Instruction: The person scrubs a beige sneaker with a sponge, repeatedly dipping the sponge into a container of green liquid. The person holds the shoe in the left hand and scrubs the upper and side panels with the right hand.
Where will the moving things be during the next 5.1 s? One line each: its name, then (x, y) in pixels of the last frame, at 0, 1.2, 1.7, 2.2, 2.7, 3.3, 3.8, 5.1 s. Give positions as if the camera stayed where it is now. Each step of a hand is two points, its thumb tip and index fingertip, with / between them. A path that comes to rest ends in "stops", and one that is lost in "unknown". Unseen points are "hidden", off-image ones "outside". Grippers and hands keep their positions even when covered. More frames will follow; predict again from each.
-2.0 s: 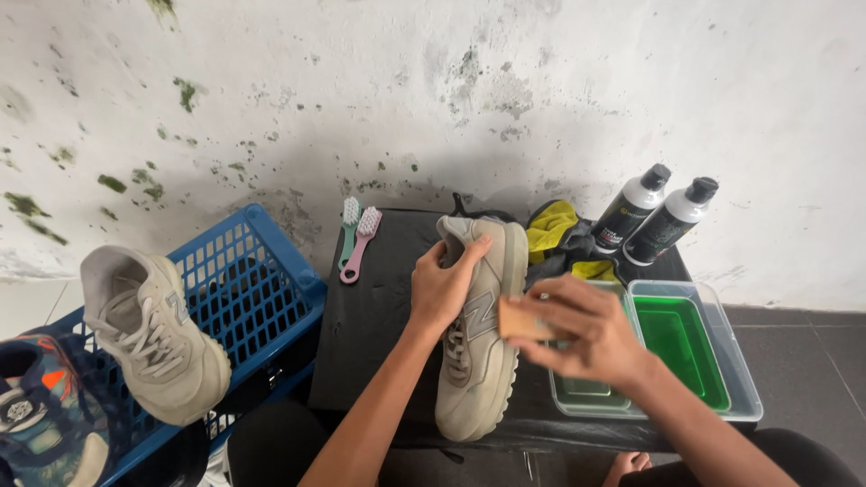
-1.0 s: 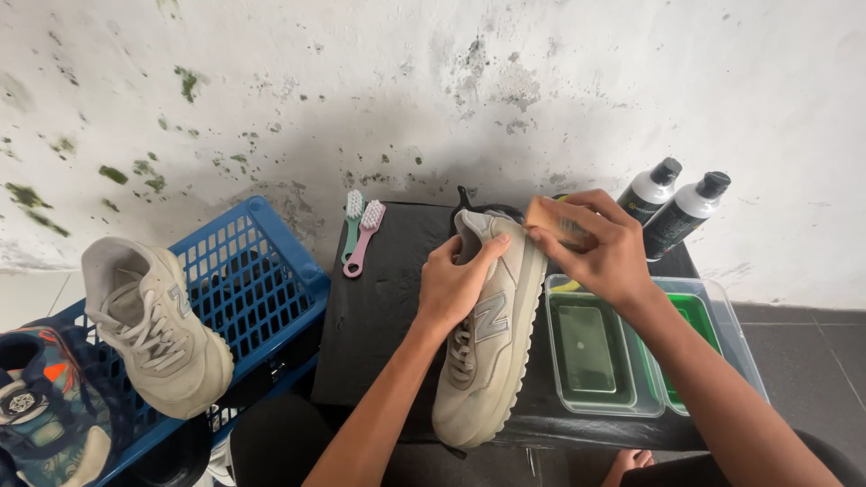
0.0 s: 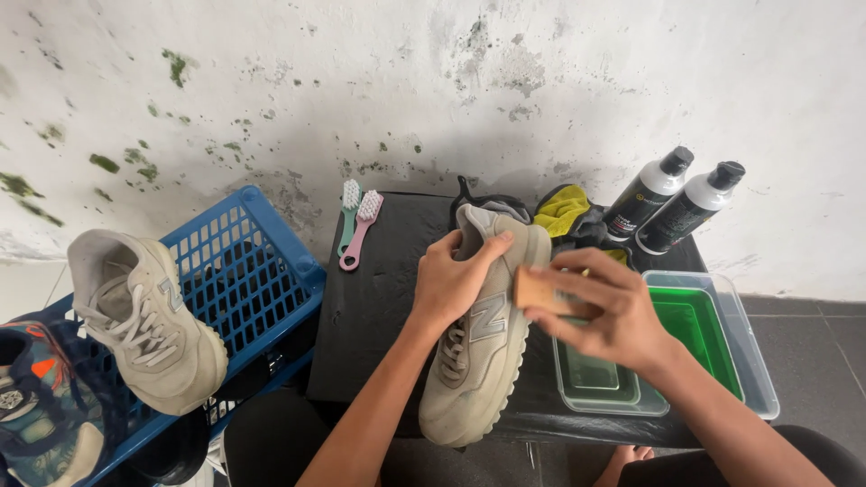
beige New Balance sneaker: (482, 325) (496, 333) (483, 327) (472, 313) (471, 310) (471, 310) (479, 316) (482, 326)
wooden block scrub brush: (548, 292) (589, 244) (568, 268) (518, 370) (507, 401) (522, 354) (541, 327) (550, 310)
left hand: (517, 234)/(489, 243) (545, 252)/(509, 249) (528, 243)/(493, 245) (481, 226)/(479, 248) (473, 218)/(465, 255) (470, 218)/(471, 235) (509, 226)/(473, 233) (511, 246)/(507, 250)
right hand: (527, 305)/(532, 275) (565, 248)/(576, 222) (550, 281)/(560, 250) (501, 399)/(506, 346) (492, 431)/(496, 375) (507, 384)/(512, 335) (531, 341)/(540, 311) (536, 334)/(546, 292)

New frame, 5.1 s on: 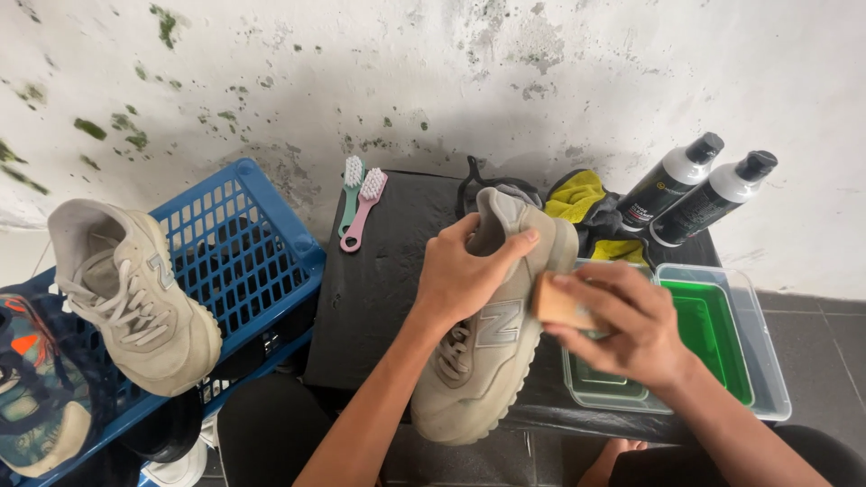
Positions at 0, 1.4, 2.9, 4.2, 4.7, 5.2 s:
beige New Balance sneaker: (494, 318) (492, 325) (492, 324) (478, 322) (482, 314) (470, 307)
wooden block scrub brush: (566, 303) (590, 289) (581, 297) (532, 349) (534, 330) (539, 321)
left hand: (530, 234)/(522, 238) (542, 259)/(525, 256) (548, 248)/(515, 245) (509, 230)/(496, 261) (501, 225)/(495, 235) (475, 212)/(470, 241)
right hand: (549, 326)/(563, 283) (575, 311)/(592, 268) (565, 313)/(576, 277) (509, 374)/(528, 323) (515, 355)/(536, 306) (524, 347)/(538, 298)

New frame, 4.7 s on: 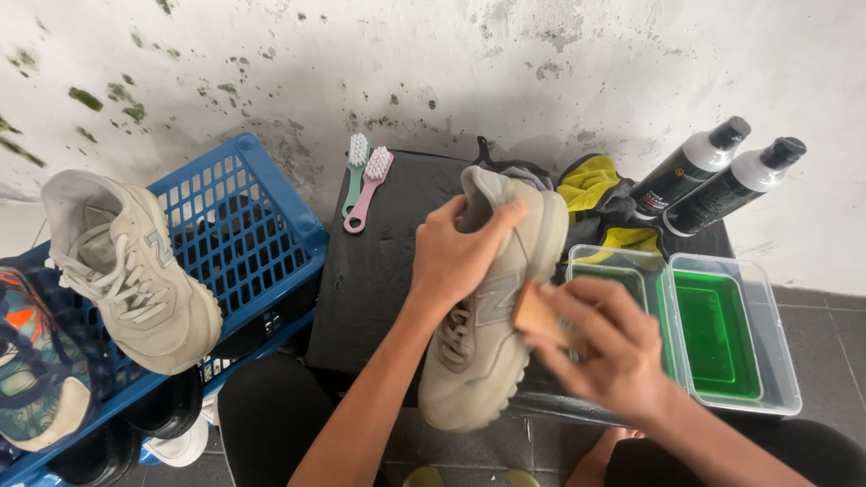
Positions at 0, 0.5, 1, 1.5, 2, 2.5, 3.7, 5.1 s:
beige New Balance sneaker: (492, 298) (481, 289) (462, 275) (455, 268) (468, 270) (471, 256) (464, 217) (464, 230)
wooden block scrub brush: (547, 315) (552, 306) (522, 359) (490, 414) (540, 336) (553, 326) (606, 272) (606, 276)
left hand: (517, 205)/(508, 216) (490, 190)/(482, 221) (453, 173)/(455, 203) (441, 170)/(443, 187) (453, 173)/(450, 191) (441, 165)/(443, 181) (438, 183)/(420, 188) (442, 205)/(424, 191)
right hand: (526, 340)/(550, 290) (535, 332)/(552, 282) (510, 385)/(520, 336) (481, 446)/(478, 406) (517, 359)/(535, 314) (533, 350)/(546, 308) (581, 277)/(608, 243) (587, 289)/(604, 249)

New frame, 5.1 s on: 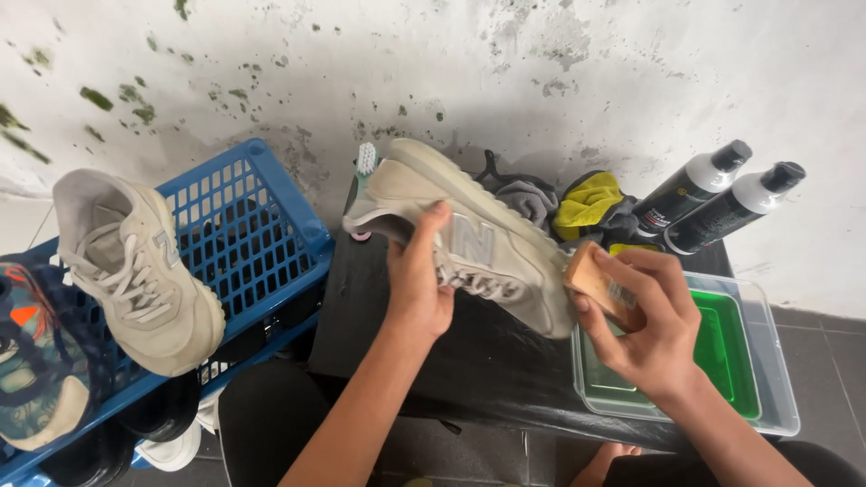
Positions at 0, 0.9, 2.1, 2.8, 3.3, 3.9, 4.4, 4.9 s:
beige New Balance sneaker: (467, 235) (470, 271) (473, 270) (476, 270) (485, 281) (502, 299) (512, 309) (509, 245)
wooden block scrub brush: (604, 284) (549, 384) (564, 361) (559, 394) (543, 420) (587, 360) (589, 288) (585, 207)
left hand: (447, 210)/(429, 197) (461, 220)/(457, 210) (463, 210)/(466, 211) (460, 203)/(468, 212) (479, 216)/(482, 216) (504, 234)/(507, 233) (551, 256)/(508, 212) (540, 181)/(507, 172)
right hand: (585, 296)/(602, 258) (542, 415)/(535, 375) (553, 384)/(553, 344) (558, 423)/(549, 387) (542, 452)/(531, 413) (570, 387)/(579, 349) (572, 313)/(572, 273) (560, 221)/(569, 188)

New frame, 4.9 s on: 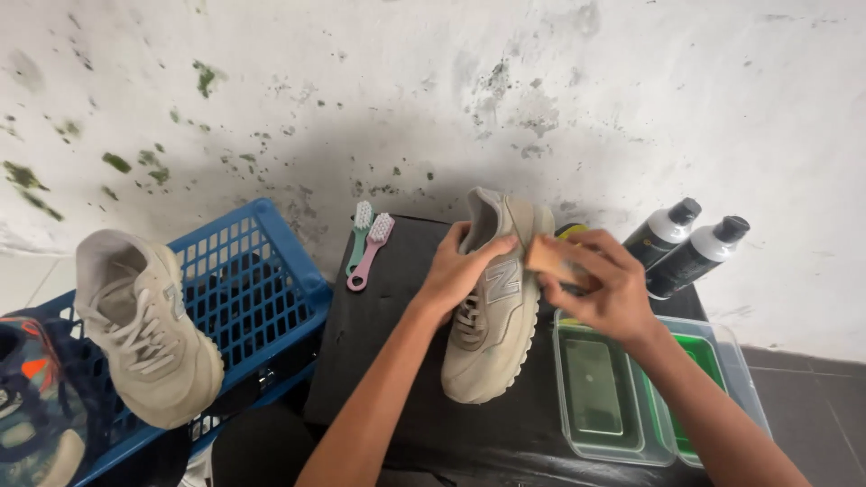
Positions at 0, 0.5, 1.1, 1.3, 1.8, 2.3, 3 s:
beige New Balance sneaker: (495, 295) (497, 300) (501, 304) (506, 306) (505, 306) (498, 300) (514, 310)
wooden block scrub brush: (560, 261) (571, 259) (570, 280) (597, 248) (587, 275) (555, 321) (610, 255)
left hand: (518, 240)/(492, 230) (529, 247)/(502, 236) (537, 253)/(510, 238) (547, 262)/(518, 241) (542, 257)/(517, 237) (535, 252)/(505, 235) (555, 265)/(521, 239)
right hand: (539, 273)/(546, 244) (556, 267)/(560, 240) (554, 297)/(557, 267) (580, 260)/(590, 232) (570, 291)/(577, 262) (532, 342)/(536, 308) (591, 266)/(600, 235)

